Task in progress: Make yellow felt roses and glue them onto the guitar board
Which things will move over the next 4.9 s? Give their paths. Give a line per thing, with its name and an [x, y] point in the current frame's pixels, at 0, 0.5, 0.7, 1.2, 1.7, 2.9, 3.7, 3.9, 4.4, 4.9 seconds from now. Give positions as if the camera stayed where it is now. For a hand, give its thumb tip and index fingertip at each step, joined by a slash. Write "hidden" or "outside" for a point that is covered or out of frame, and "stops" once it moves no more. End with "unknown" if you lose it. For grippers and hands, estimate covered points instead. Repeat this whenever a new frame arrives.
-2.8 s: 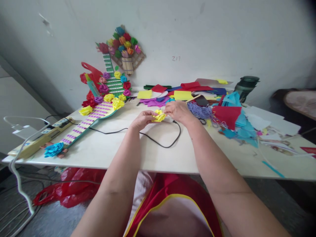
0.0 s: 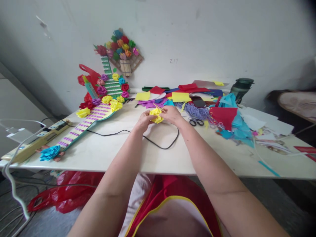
thin wooden stick: [160, 109] [164, 105] [167, 109] [169, 111] stops
right hand: [161, 115]/[160, 115] [165, 105]/[166, 110] [167, 109]/[169, 113] [168, 112]/[169, 113] stops

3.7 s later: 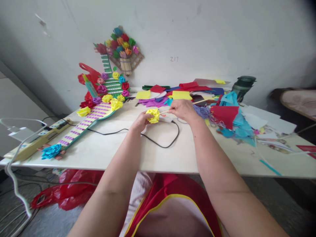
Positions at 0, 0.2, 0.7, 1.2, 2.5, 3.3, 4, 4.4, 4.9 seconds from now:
right hand: [169, 111]/[170, 112] [168, 111]/[169, 112] [169, 111]/[169, 112] [169, 112]/[169, 114] [167, 115]/[167, 117] [165, 115]/[165, 117] [163, 116]/[157, 114] [162, 116]/[157, 115] [163, 118]/[164, 119]

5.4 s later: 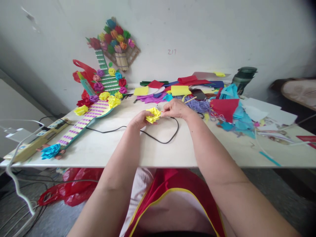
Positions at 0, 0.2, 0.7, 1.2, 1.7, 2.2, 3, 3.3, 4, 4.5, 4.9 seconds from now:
yellow felt rose: [154, 115] [153, 114] [153, 113] [153, 114] [153, 114] [153, 114] [153, 115] [154, 114] [150, 109] [146, 107] [147, 108]
thin wooden stick: [169, 110] [169, 110] [168, 108] [167, 109] [168, 109] [167, 109] [168, 109] [168, 109] [166, 107] [163, 105] [159, 104]
left hand: [152, 116]/[156, 112] [152, 116]/[155, 112] [151, 114]/[155, 111] [152, 115]/[155, 112] [152, 115]/[155, 112] [152, 115]/[156, 110] [152, 115]/[156, 111] [152, 115]/[155, 111] [150, 111]/[151, 106] [147, 108]/[145, 102] [148, 108]/[146, 105]
right hand: [162, 116]/[164, 116] [161, 115]/[163, 116] [160, 113]/[164, 115] [161, 114]/[162, 114] [160, 116]/[162, 116] [159, 114]/[162, 116] [160, 115]/[164, 116] [161, 114]/[164, 115] [168, 108]/[169, 109] [164, 108]/[164, 110] [161, 107]/[161, 110]

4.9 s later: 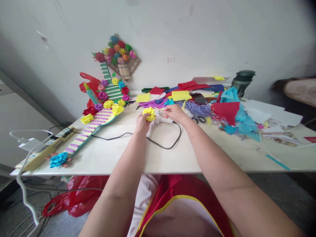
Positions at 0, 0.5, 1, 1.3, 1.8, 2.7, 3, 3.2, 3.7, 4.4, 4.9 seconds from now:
yellow felt rose: [149, 114] [152, 113] [154, 116] [154, 116] [154, 117] [155, 118] stops
thin wooden stick: [161, 110] [162, 109] [163, 109] [165, 109] [167, 112] [168, 112] [169, 112] [169, 112] [168, 111] stops
left hand: [151, 114]/[149, 111] [152, 113]/[149, 112] [153, 115]/[152, 113] [153, 115]/[151, 112] [153, 116]/[152, 112] stops
right hand: [163, 113]/[163, 116] [162, 111]/[162, 116] [164, 111]/[163, 115] [167, 111]/[167, 114] [170, 112]/[171, 115] [170, 114]/[171, 115] [170, 113]/[171, 115] [169, 114]/[171, 116] [168, 113]/[165, 111] [164, 115]/[159, 110] [165, 114]/[158, 110]

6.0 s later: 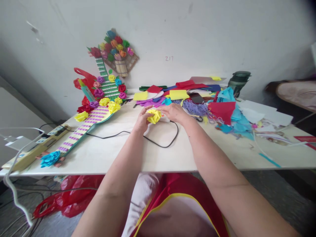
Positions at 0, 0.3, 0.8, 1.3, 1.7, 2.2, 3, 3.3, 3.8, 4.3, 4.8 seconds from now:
right hand: [161, 112]/[155, 108] [162, 112]/[155, 108] [161, 112]/[155, 108] [160, 113]/[152, 108] [162, 113]/[152, 109] [160, 113]/[156, 110] [162, 112]/[158, 108] [164, 111]/[162, 109] [168, 109]/[165, 109] [166, 109]/[163, 110] [166, 110]/[164, 112]

